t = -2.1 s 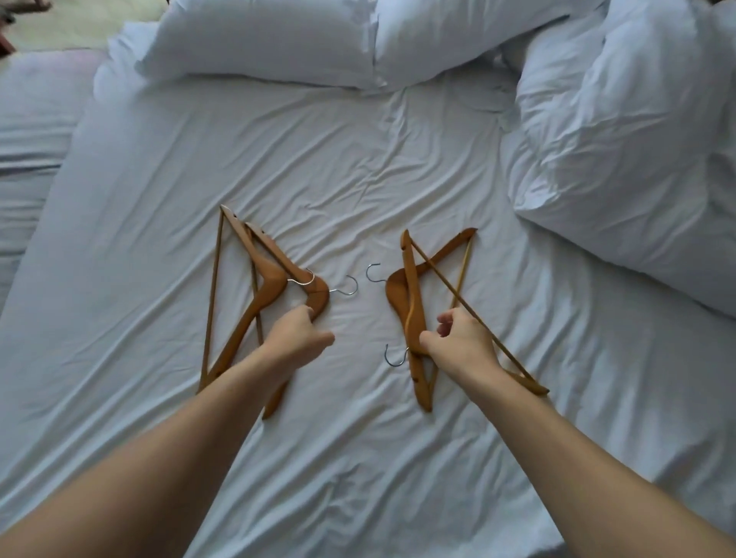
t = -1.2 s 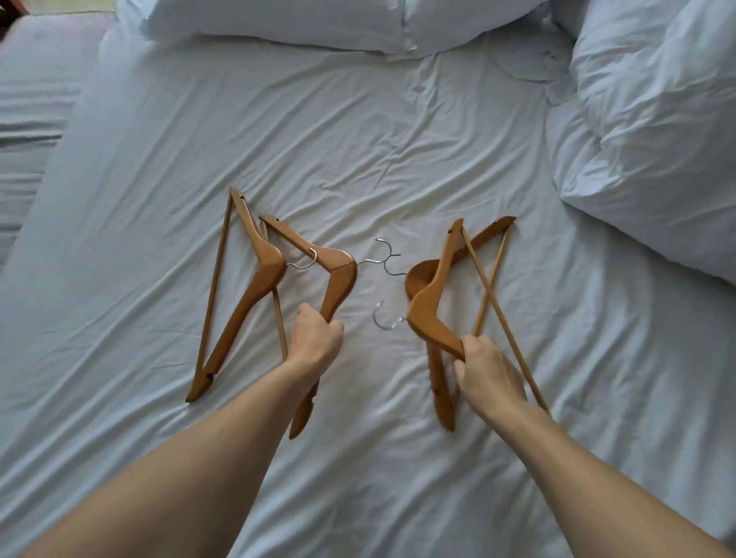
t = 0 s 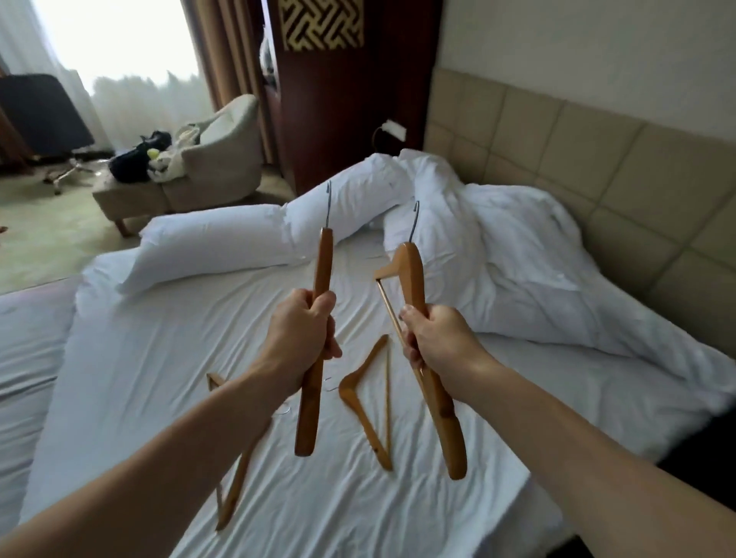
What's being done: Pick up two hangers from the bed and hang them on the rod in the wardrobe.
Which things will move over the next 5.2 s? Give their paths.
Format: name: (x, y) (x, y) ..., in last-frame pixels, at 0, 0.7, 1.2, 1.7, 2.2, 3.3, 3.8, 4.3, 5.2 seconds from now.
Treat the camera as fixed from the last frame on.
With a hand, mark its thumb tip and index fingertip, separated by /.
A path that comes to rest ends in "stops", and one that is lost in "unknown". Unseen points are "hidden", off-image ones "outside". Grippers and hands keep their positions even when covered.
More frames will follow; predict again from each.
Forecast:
reddish wooden hanger with crossbar: (322, 282) outside hidden hidden hidden hidden hidden hidden hidden
left hand: (327, 295)/(333, 309) outside unknown

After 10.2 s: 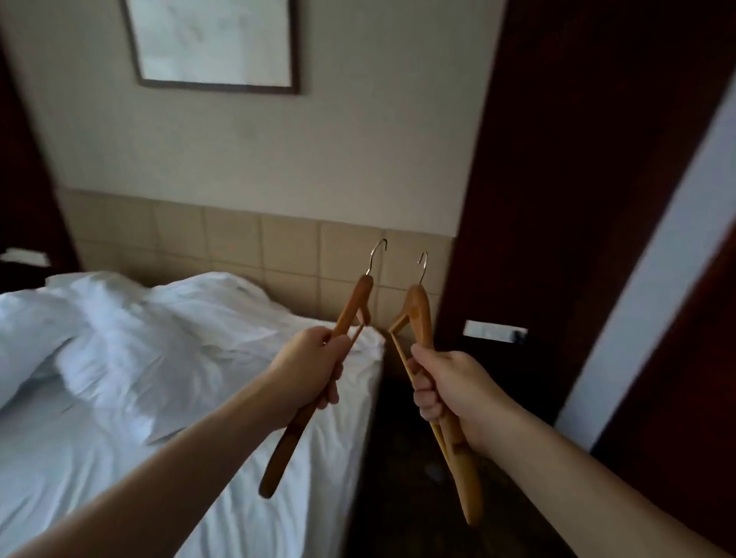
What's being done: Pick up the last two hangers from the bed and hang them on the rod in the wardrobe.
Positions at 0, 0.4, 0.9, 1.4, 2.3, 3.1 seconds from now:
wooden hanger with crossbar: (350, 316) outside outside hidden hidden hidden
wooden hanger with crossbar: (420, 331) outside hidden hidden hidden hidden
left hand: (344, 339)/(345, 361) (726, 409)/(718, 435) outside unknown
right hand: (411, 350)/(406, 369) outside unknown

